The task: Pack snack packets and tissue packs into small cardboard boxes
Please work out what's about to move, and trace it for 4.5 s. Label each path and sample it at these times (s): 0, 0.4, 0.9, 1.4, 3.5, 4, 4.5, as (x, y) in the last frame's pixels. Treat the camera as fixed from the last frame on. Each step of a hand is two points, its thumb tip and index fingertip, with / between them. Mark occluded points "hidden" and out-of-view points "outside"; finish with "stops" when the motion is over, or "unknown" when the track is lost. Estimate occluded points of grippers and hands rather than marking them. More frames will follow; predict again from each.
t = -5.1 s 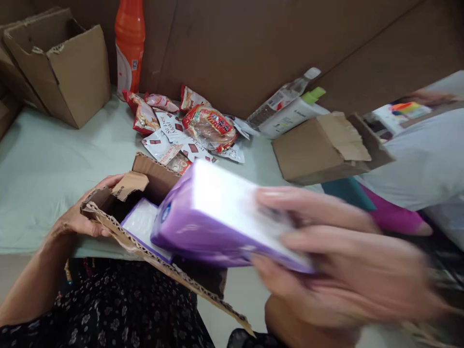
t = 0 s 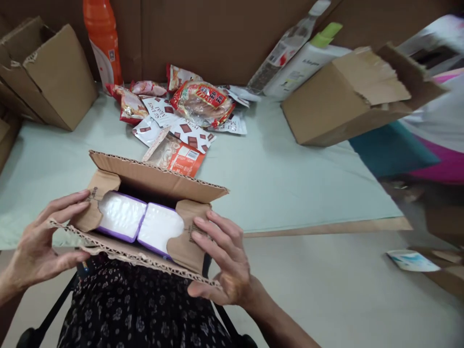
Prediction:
purple tissue pack: (161, 230) (164, 209) hidden hidden hidden hidden hidden
purple tissue pack: (122, 216) (128, 201) hidden hidden hidden hidden hidden
long taped cardboard box: (149, 220) (144, 216) (134, 212) (338, 192) outside stops
small cardboard box with torn flaps: (51, 77) (51, 77) (51, 77) (51, 77) (51, 77) (53, 91) (127, 182)
left hand: (84, 245)/(87, 204) (93, 215)/(86, 177) (82, 232)/(92, 197) (160, 219)/(188, 199) (95, 155)/(96, 127) (39, 90)/(40, 94) (71, 217)/(91, 220)
right hand: (193, 290)/(196, 236) (189, 260)/(240, 209) (181, 284)/(178, 222) (315, 237)/(299, 203) (164, 168)/(163, 152) (167, 161)/(165, 149) (174, 155)/(170, 147)

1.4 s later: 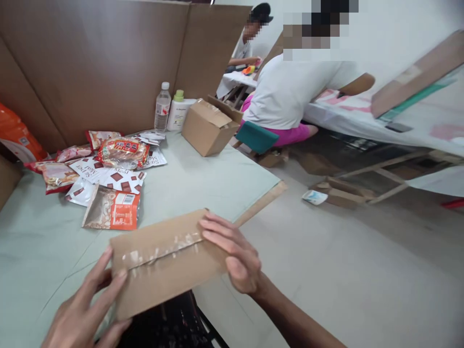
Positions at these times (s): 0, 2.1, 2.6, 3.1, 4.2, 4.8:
long taped cardboard box: (168, 261) (237, 172) stops
small cardboard box with torn flaps: outside outside outside (46, 290) (90, 248) (90, 255)
large red and clear snack bag: (123, 153) (123, 153) (123, 153) (123, 153) (120, 155) (103, 190)
left hand: (109, 304)/(124, 270) outside/(7, 237) outside outside (53, 307)/(66, 295) (54, 308)/(65, 296)
right hand: (227, 257)/(203, 233) (115, 226)/(109, 211) (114, 220)/(109, 209) (117, 213)/(112, 206) (144, 160)/(139, 160) (136, 199)/(140, 200)

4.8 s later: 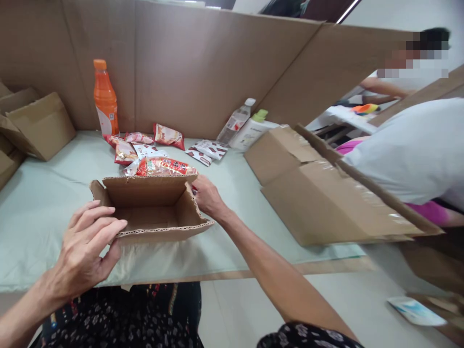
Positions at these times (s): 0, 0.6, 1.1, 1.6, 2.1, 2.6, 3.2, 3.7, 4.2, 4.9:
small cardboard box with torn flaps: (152, 208) (150, 210) (157, 228) (157, 215) (157, 206) (160, 205) (159, 210) (161, 210) (158, 208) (162, 202)
large red and clear snack bag: (161, 168) (202, 117) (136, 167) (145, 195) (149, 210) (147, 211) (158, 200) stops
left hand: (114, 232)/(127, 227) (118, 228)/(128, 223) (116, 228)/(123, 228) (117, 227)/(124, 224) (122, 224)/(125, 226) (121, 220)/(124, 223) (119, 225)/(126, 221) (115, 232)/(126, 225) (112, 225)/(108, 202) (131, 222)/(125, 190)
right hand: (183, 189)/(186, 191) (236, 148)/(247, 155) (193, 179)/(205, 182) unknown

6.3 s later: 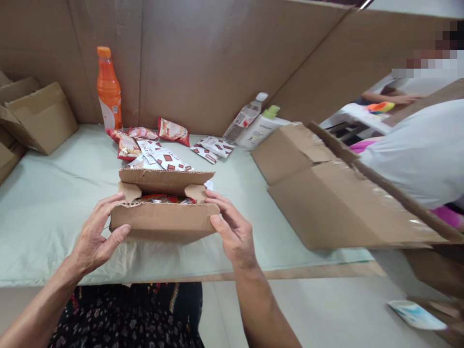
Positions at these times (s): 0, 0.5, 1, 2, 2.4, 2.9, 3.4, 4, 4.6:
small cardboard box with torn flaps: (165, 208) (164, 208) (163, 209) (164, 207) (163, 208) (157, 211) (156, 209) (158, 210) (159, 212)
left hand: (126, 224)/(128, 203) (126, 222)/(127, 200) (127, 223)/(126, 195) (128, 221)/(131, 199) (127, 225)/(124, 194) (125, 237)/(117, 207) (125, 236)/(117, 207) (129, 244)/(119, 216) (129, 235)/(118, 203)
right hand: (209, 214)/(204, 202) (207, 213)/(203, 196) (207, 214)/(198, 201) (211, 215)/(201, 201) (215, 214)/(206, 198) (207, 207)/(198, 194) (205, 203)/(195, 191) (216, 208)/(196, 202) (200, 222)/(199, 214)

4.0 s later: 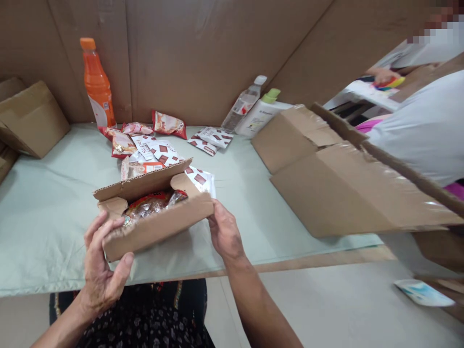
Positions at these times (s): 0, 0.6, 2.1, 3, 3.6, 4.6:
small cardboard box with torn flaps: (154, 211) (156, 211) (154, 203) (279, 219) (332, 226) (289, 124)
large red and clear snack bag: (152, 205) (154, 206) (153, 204) (253, 222) hidden hidden
left hand: (126, 249)/(111, 222) (126, 239)/(109, 207) (125, 236)/(122, 199) (195, 231)/(204, 198) (244, 204)/(264, 186) (256, 160)/(252, 139)
right hand: (216, 204)/(195, 199) (200, 217)/(199, 209) (190, 223)/(180, 183) (271, 248)/(287, 216) (312, 252)/(342, 231) (265, 161)/(297, 151)

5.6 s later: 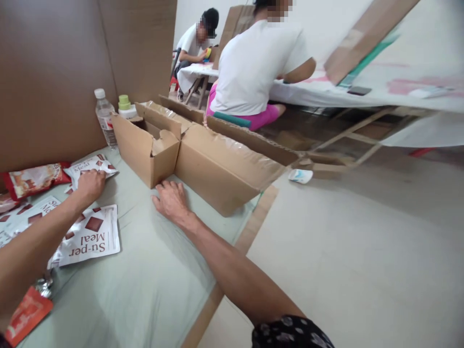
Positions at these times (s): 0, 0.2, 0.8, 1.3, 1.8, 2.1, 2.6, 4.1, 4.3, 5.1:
long taped cardboard box: (228, 169) (228, 169) (228, 169) (228, 169) (223, 168) (227, 169) (216, 194) stops
orange and clear snack packet: (25, 314) (25, 314) (25, 314) (25, 314) (25, 314) (25, 314) (25, 314) (25, 314) (25, 314) (111, 347)
white Super Meal pouch: (91, 170) (74, 194) (68, 226) stops
left hand: (107, 183)/(103, 179) (85, 205)/(88, 207) (88, 249)/(88, 240) (91, 261)/(91, 241) (89, 259)/(89, 238) (95, 267)/(94, 244) outside/(97, 319) unknown
right hand: (153, 195)/(156, 191) (151, 195)/(154, 191) (146, 191)/(143, 192) (227, 166)/(230, 149) (230, 180)/(220, 171) (247, 169)/(246, 170) (170, 264)/(169, 232) (113, 264)/(109, 257) (63, 305)/(66, 293) outside

